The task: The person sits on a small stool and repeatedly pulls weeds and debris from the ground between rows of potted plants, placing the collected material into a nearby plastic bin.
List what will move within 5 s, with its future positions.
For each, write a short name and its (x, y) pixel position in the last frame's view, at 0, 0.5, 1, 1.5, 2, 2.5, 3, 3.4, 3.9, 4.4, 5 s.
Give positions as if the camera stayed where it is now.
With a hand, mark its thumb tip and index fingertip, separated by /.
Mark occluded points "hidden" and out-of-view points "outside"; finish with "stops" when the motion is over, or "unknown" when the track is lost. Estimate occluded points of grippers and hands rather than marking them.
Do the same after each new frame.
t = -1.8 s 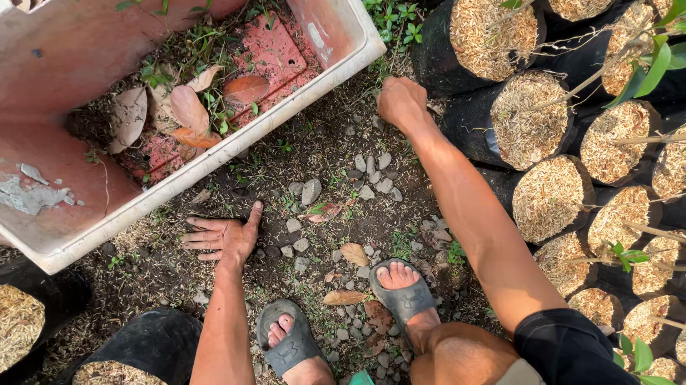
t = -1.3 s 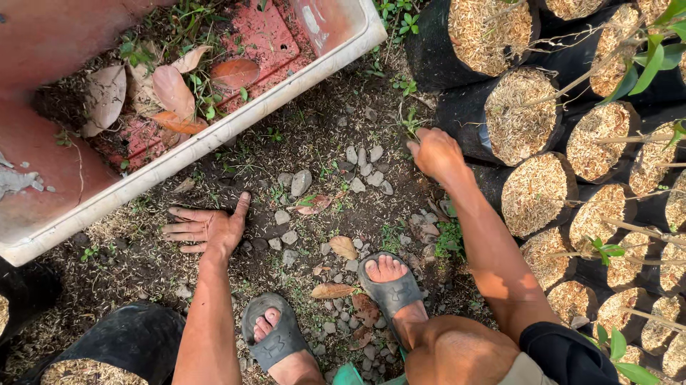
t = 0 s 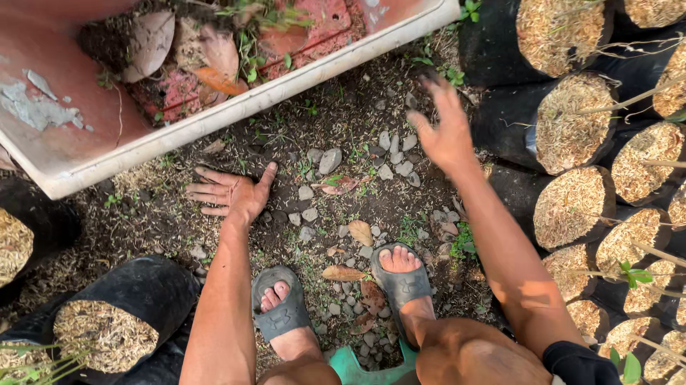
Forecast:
pinkish dry leaf: (339, 186) (336, 192) (369, 216) hidden hidden hidden hidden hidden hidden hidden hidden
left hand: (275, 163)/(196, 174) (281, 163)/(201, 172) (286, 162)/(210, 171) (289, 161)/(221, 167) (291, 157)/(214, 165) (307, 161)/(316, 139) (307, 165)/(311, 154) (291, 134)/(280, 110) (281, 146)/(286, 130) (212, 171)/(205, 164) (208, 317)/(182, 297)
right hand: (408, 116)/(426, 78) (347, 212)/(343, 183) (373, 252)/(377, 231) (363, 276)/(350, 269) (380, 156)/(374, 135) (339, 191)/(335, 189) (332, 172)/(334, 168) (345, 175)/(340, 163) (346, 171)/(338, 170) (363, 207)/(344, 139) (429, 381)/(383, 334)

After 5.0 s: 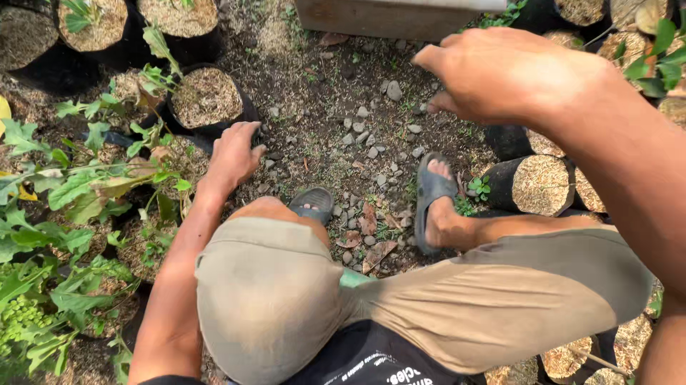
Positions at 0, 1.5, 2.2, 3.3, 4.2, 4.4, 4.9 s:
left hand: (262, 149)/(257, 124) (326, 207)/(331, 197) (320, 198)/(328, 181) (318, 177)/(321, 170) (322, 173)/(323, 149) (327, 185)/(330, 175) (327, 202)/(325, 186)
right hand: (440, 111)/(430, 69) (347, 194)/(351, 183) (345, 189)/(341, 180) (341, 190)/(347, 185) (340, 175)/(341, 151) (345, 168)/(340, 153) (344, 189)/(345, 181)

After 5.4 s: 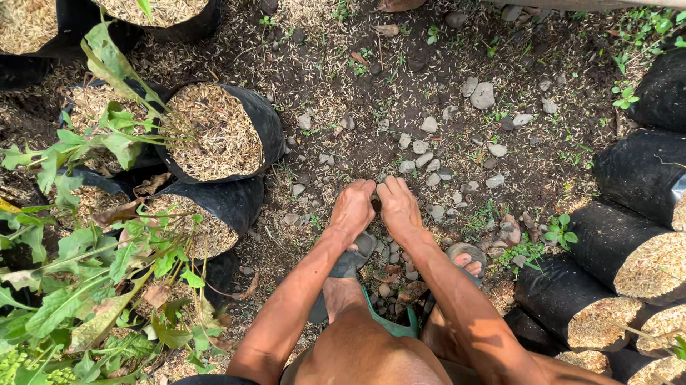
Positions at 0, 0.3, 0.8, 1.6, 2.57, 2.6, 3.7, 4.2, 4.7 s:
left hand: (364, 201)/(370, 193) (377, 204)/(379, 197) (298, 171)/(284, 164) (285, 187)/(289, 180) (373, 191)/(336, 135) (372, 191)/(336, 135) (364, 177)/(332, 114) (350, 103)/(342, 41) (439, 122)/(455, 101)
right hand: (387, 199)/(382, 194) (390, 198)/(381, 190) (387, 152)/(394, 136) (363, 175)/(356, 171) (405, 198)/(403, 203) (405, 195)/(404, 204) (500, 127)/(521, 65) outside (493, 236)/(517, 225)

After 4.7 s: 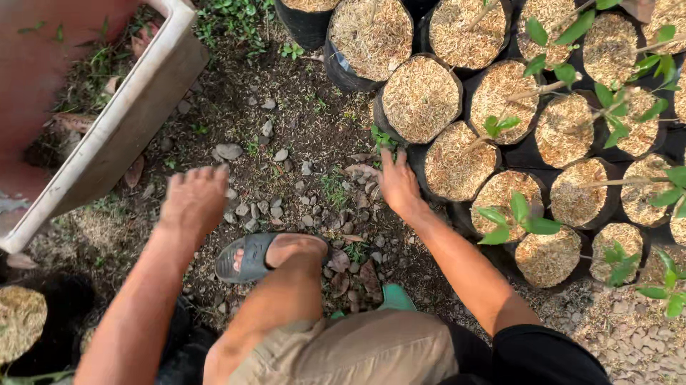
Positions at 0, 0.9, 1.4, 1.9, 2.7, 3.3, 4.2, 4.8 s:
broad-leaved green weed: (383, 139) (383, 139) (377, 136) (378, 161) (361, 166) (345, 172) (377, 181) (384, 188)
left hand: (219, 192)/(220, 168) (314, 207)/(312, 166) (309, 204)/(313, 166) (320, 189)/(318, 154) (326, 187)/(292, 153) (334, 197)/(296, 155) stops
right hand: (381, 176)/(386, 151) (396, 186)/(377, 150) (376, 159)/(386, 154) (387, 161)/(392, 162) (374, 202)/(375, 185) (360, 194)/(363, 169) (386, 190)/(388, 185) (404, 177)/(405, 168)

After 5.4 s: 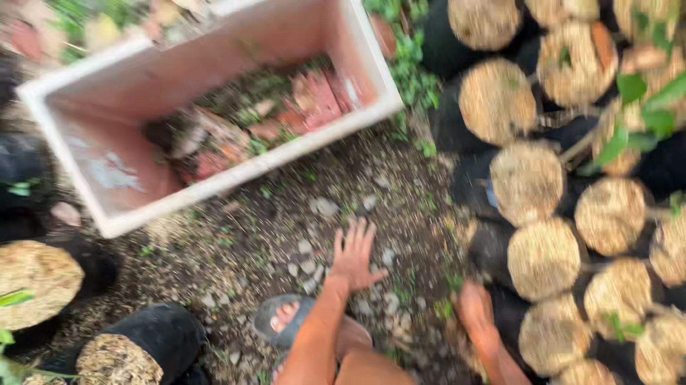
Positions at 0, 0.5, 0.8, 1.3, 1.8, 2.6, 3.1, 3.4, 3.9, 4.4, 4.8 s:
broad-leaved green weed: (445, 309) hidden hidden hidden hidden (296, 120) hidden hidden hidden hidden hidden
right hand: (451, 296)/(462, 288) (444, 269)/(450, 259) (446, 277)/(450, 268) (455, 284)/(455, 276) (461, 301)/(457, 294) (351, 197)/(354, 150) (437, 365)/(436, 341) (435, 363)/(430, 340) (408, 308)/(407, 301) (406, 304)/(411, 280) (405, 316)/(405, 303)

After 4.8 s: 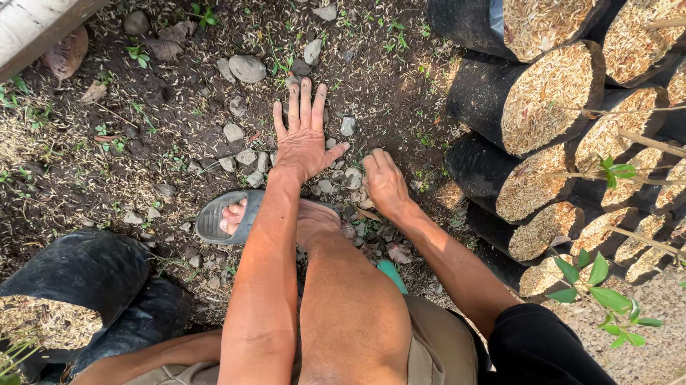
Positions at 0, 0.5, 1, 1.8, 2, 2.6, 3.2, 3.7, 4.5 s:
thin green grass tuft: (367, 169) (378, 156) (433, 126) (387, 35) (382, 20) outside hidden hidden hidden
left hand: (348, 150)/(319, 85) (348, 148)/(318, 84) (347, 148)/(317, 86) (347, 147)/(319, 83) (347, 146)/(319, 82) (347, 146)/(318, 82) (348, 134)/(325, 80) (301, 95)/(292, 73) (156, 149)/(158, 105)
right hand: (369, 178)/(368, 165) (381, 162)/(379, 149) (425, 126)/(429, 119) (389, 39)/(388, 27) (398, 18)/(392, 22) outside (194, 52)/(170, 21) (113, 6)/outside (244, 94)/outside

